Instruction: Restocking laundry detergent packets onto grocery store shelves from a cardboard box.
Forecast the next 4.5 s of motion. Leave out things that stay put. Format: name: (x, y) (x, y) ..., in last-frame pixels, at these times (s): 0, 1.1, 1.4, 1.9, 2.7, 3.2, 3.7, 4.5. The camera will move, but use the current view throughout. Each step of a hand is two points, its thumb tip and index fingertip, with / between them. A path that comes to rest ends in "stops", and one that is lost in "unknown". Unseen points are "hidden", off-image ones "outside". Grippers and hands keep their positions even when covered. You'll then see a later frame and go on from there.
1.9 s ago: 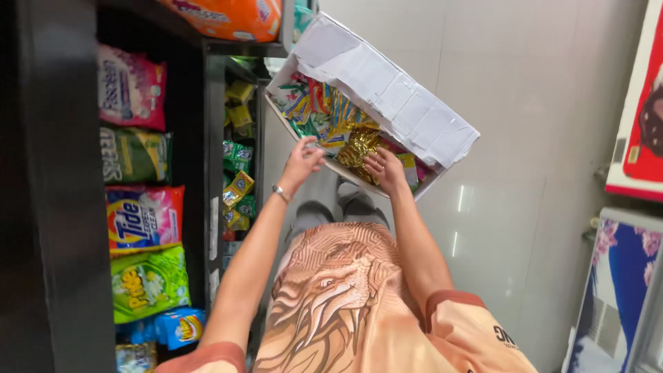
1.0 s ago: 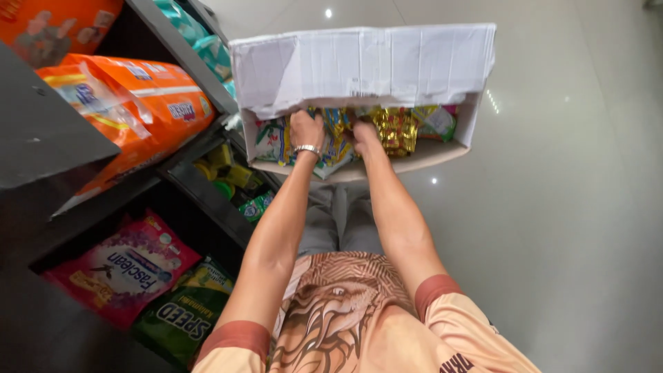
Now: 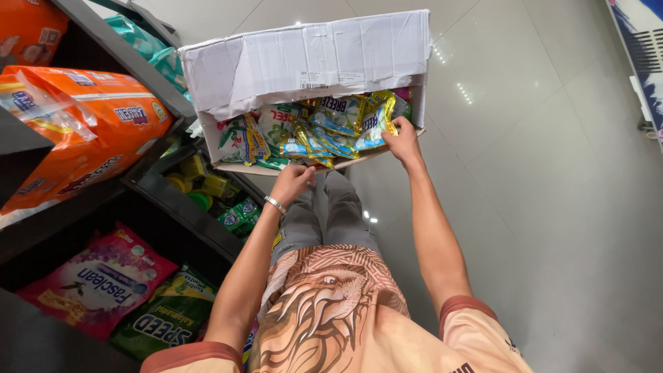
bunch of gold Breeze detergent packets: (337, 130) (292, 167) (277, 167) (293, 159) (272, 163) (293, 160) (275, 162) (297, 162)
left hand: (314, 167)/(311, 182) (266, 163)/(286, 149) (257, 167)/(271, 150) (302, 168)/(307, 153) (272, 171)/(266, 156) (305, 169)/(292, 149) (272, 168)/(268, 161) (305, 165)/(290, 148)
right hand: (383, 132)/(390, 126) (346, 142)/(345, 122) (351, 138)/(351, 135) (327, 130)/(305, 139) (341, 142)/(343, 138) (320, 143)/(312, 151) (336, 146)/(343, 131) (320, 141)/(316, 152)

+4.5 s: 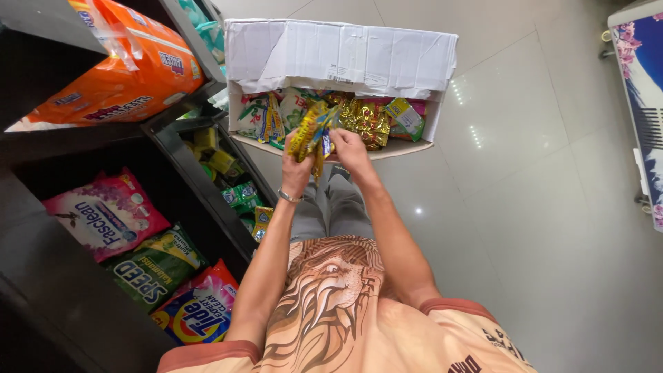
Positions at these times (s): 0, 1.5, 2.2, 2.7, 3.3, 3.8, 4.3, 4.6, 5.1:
bunch of gold Breeze detergent packets: (309, 135) (278, 106) (288, 90) (249, 97) (305, 95) (426, 111) (614, 205) outside outside
left hand: (314, 150)/(303, 130) (283, 121)/(278, 115) (302, 122)/(278, 82) (252, 107)/(235, 88) (296, 119)/(282, 86) (395, 121)/(401, 99) (575, 180)/(586, 174) outside outside
right hand: (332, 131)/(326, 141) (340, 112)/(340, 128) (336, 64)/(299, 96) (325, 127)/(323, 118) (329, 85)/(326, 80) (445, 131)/(452, 111) (662, 227)/outside outside outside

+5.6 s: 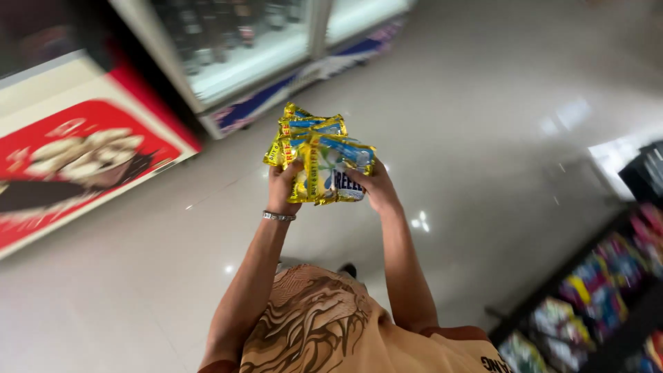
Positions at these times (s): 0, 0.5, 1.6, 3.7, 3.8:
bunch of gold Breeze detergent packets: (319, 157) (493, 179) (621, 142) hidden hidden
gold Breeze detergent packet: hidden hidden hidden (595, 370) outside
left hand: (301, 161)/(299, 148) (484, 170)/(474, 166) (589, 135)/(588, 150) unknown
right hand: (350, 172)/(353, 154) (515, 191)/(510, 184) outside outside outside

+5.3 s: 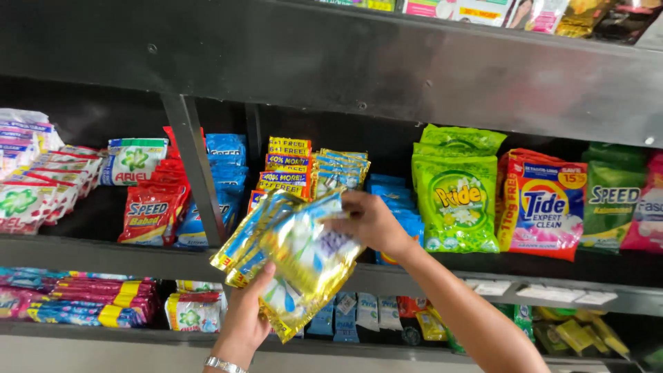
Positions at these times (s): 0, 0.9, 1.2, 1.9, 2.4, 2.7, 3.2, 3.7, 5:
bunch of gold Breeze detergent packets: (278, 264) (265, 261) (281, 266) (263, 270) (231, 268) (255, 268) (293, 254) (282, 261) (278, 267)
gold Breeze detergent packet: (314, 243) (339, 198) (339, 196) (339, 196) hidden hidden hidden hidden hidden
gold Breeze detergent packet: hidden hidden hidden (322, 268) (340, 194) (338, 209) (341, 201) stops
gold Breeze detergent packet: hidden hidden hidden hidden hidden hidden hidden (313, 254) (350, 193)
left hand: (270, 266)/(272, 251) (249, 266)/(254, 253) (269, 275)/(272, 264) (270, 292)/(263, 267) (230, 294)/(231, 286) (252, 291)/(248, 275) (291, 278)/(280, 258) (283, 277)/(283, 261) (281, 288)/(275, 270)
right hand: (328, 228)/(327, 211) (332, 218)/(330, 202) (332, 206)/(329, 205) (347, 241)/(350, 223) (356, 190)/(369, 167) (322, 238)/(319, 215) (322, 240)/(325, 219) (339, 234)/(331, 218) (357, 199)/(362, 186)

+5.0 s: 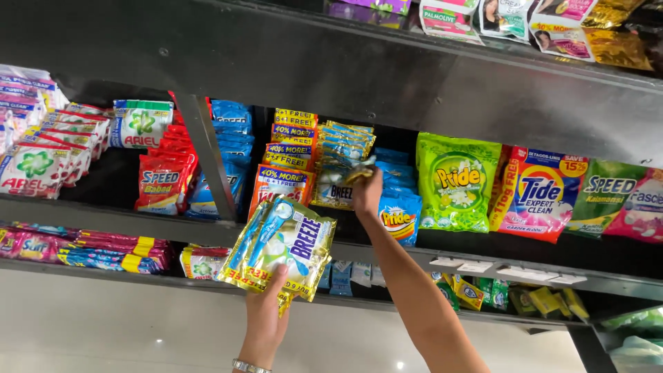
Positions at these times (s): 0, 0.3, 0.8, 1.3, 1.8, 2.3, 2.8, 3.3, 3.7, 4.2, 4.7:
bunch of gold Breeze detergent packets: (280, 249) (282, 247) (288, 244) (298, 214) (249, 235) (286, 237) (267, 208) (332, 206) (337, 217) (341, 213) (344, 194)
gold Breeze detergent packet: (349, 172) (338, 191) (341, 182) hidden hidden hidden hidden hidden hidden hidden hidden
gold Breeze detergent packet: hidden hidden hidden (329, 216) (344, 181) (335, 202) (335, 202) hidden hidden hidden hidden
gold Breeze detergent packet: hidden hidden hidden hidden hidden hidden (342, 184) (342, 223) hidden hidden hidden
left hand: (282, 269)/(277, 250) (284, 267)/(276, 249) (295, 283)/(295, 261) (296, 232)/(293, 213) (250, 245)/(253, 232) (280, 245)/(283, 231) (261, 210)/(259, 209) (329, 214)/(323, 198) (322, 215)/(316, 188) (338, 201)/(341, 179) (332, 169)/(332, 159)
right hand: (356, 179)/(362, 166) (339, 202)/(339, 180) (328, 209)/(319, 183) (337, 211)/(335, 195) (354, 177)/(358, 165) (333, 196)/(343, 180) (343, 192)/(360, 177) (344, 201)/(342, 173) (339, 209)/(336, 193) (344, 214)/(343, 177) (348, 188)/(349, 155)

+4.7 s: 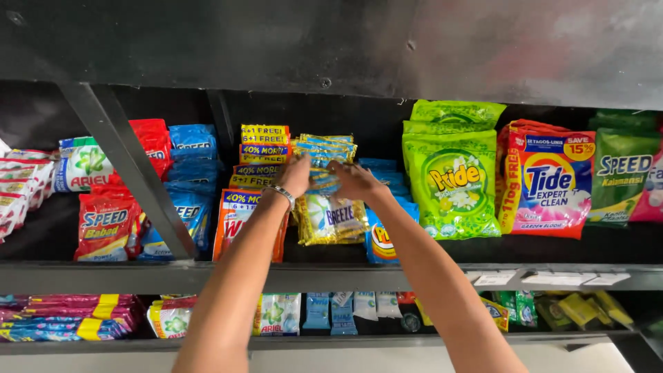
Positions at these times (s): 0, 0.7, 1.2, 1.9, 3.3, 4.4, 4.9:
bunch of gold Breeze detergent packets: (331, 212) (326, 214) (331, 222) (318, 212) (318, 212) hidden hidden
left hand: (311, 184)/(310, 173) (331, 196)/(339, 186) (347, 176)/(347, 177) unknown
right hand: (332, 203)/(328, 166) (331, 245)/(326, 206) (359, 207)/(350, 196) unknown

